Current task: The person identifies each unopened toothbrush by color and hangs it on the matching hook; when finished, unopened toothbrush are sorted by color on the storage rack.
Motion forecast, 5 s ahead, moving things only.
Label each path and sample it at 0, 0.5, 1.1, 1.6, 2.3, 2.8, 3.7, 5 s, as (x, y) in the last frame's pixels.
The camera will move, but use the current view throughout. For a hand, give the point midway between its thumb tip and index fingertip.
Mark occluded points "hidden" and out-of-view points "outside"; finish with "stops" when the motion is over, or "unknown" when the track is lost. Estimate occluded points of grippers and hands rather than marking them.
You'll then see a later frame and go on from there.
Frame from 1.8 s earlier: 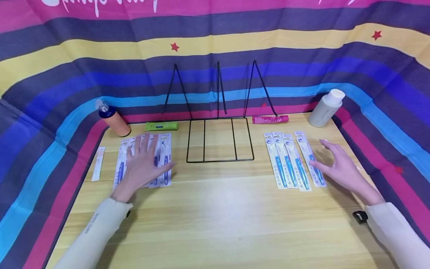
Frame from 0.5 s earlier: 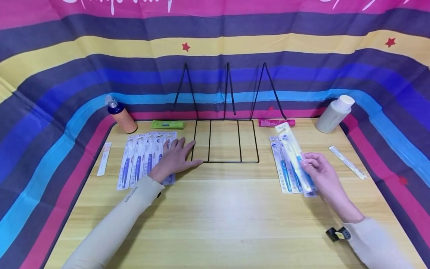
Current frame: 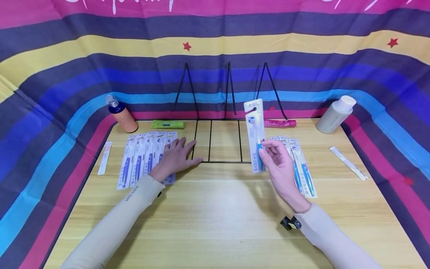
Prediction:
packaged blue toothbrush: (256, 136) (236, 130) (230, 98) (229, 90) stops
packaged blue toothbrush: (303, 168) (303, 168) (303, 168) (303, 168) (303, 168) (303, 168) (306, 161) (234, 122)
right hand: (262, 148) (239, 141) (228, 109) (229, 101) (290, 129) (306, 160) (305, 157) (239, 127)

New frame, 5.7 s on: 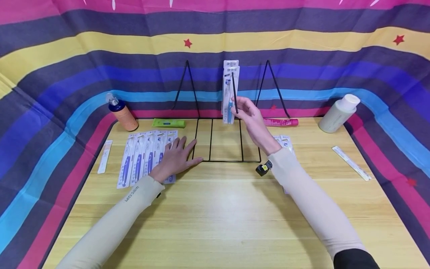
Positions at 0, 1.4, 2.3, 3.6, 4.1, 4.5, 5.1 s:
packaged blue toothbrush: (288, 143) (295, 165) (291, 156) (231, 102) stops
right hand: (232, 103) (298, 162) (292, 153) (233, 110) (259, 121) (283, 149) (287, 159)

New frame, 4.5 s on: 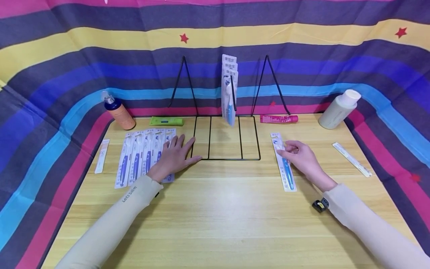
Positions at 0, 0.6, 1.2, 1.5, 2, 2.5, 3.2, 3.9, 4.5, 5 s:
packaged blue toothbrush: (284, 162) (286, 162) (257, 139) (247, 124) (232, 112) (229, 105) stops
packaged purple toothbrush: (124, 160) (124, 160) (124, 160) (124, 160) (124, 160) (124, 160) (124, 160) (125, 160) (121, 159) (118, 150)
right hand: (283, 146) (287, 156) (263, 145) (251, 135) (235, 122) (245, 129) (254, 145) unknown

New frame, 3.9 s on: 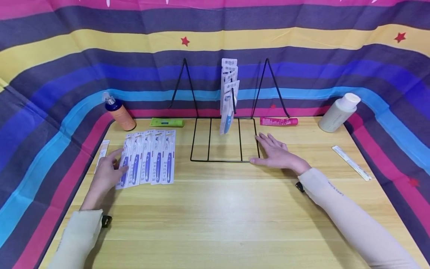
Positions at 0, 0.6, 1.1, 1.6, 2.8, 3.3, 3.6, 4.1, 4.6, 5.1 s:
packaged purple toothbrush: (125, 161) (121, 160) (118, 151) (125, 131) (172, 128) (181, 101) (184, 89) (188, 85) stops
left hand: (120, 158) (116, 159) (109, 154) (118, 139) (165, 141) (175, 113) (180, 98) (165, 104) (135, 136) (132, 153)

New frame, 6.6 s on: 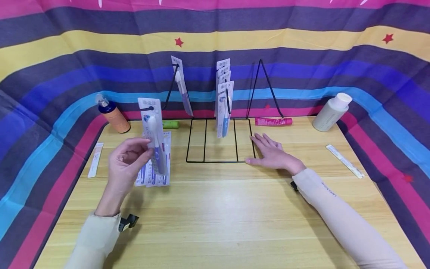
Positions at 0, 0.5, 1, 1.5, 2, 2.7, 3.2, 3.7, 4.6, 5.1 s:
packaged purple toothbrush: (153, 136) (168, 129) (175, 105) (180, 93) stops
packaged purple toothbrush: (141, 173) (141, 173) (141, 173) (141, 173) (141, 173) (138, 159) (135, 158) (136, 144) (161, 139) (172, 123)
left hand: (146, 146) (160, 139) (170, 115) (171, 104) (148, 132) (137, 157) (131, 156) (128, 143) (153, 152) (165, 134)

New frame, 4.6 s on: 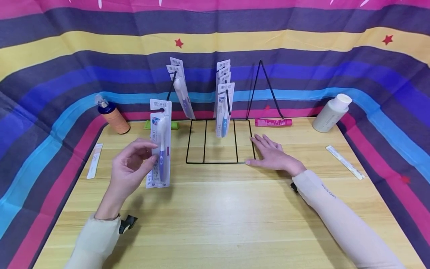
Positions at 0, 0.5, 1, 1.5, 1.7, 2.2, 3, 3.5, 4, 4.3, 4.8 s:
packaged purple toothbrush: (161, 140) (172, 124) (178, 100) stops
packaged purple toothbrush: (151, 176) (151, 176) (151, 176) (151, 176) (151, 176) (152, 162) (142, 160) (133, 137) (148, 141) (160, 141) (166, 120)
left hand: (152, 153) (165, 135) (174, 112) (157, 124) (148, 136) (150, 156) (140, 155) (132, 139) (148, 153) (156, 149) (166, 129)

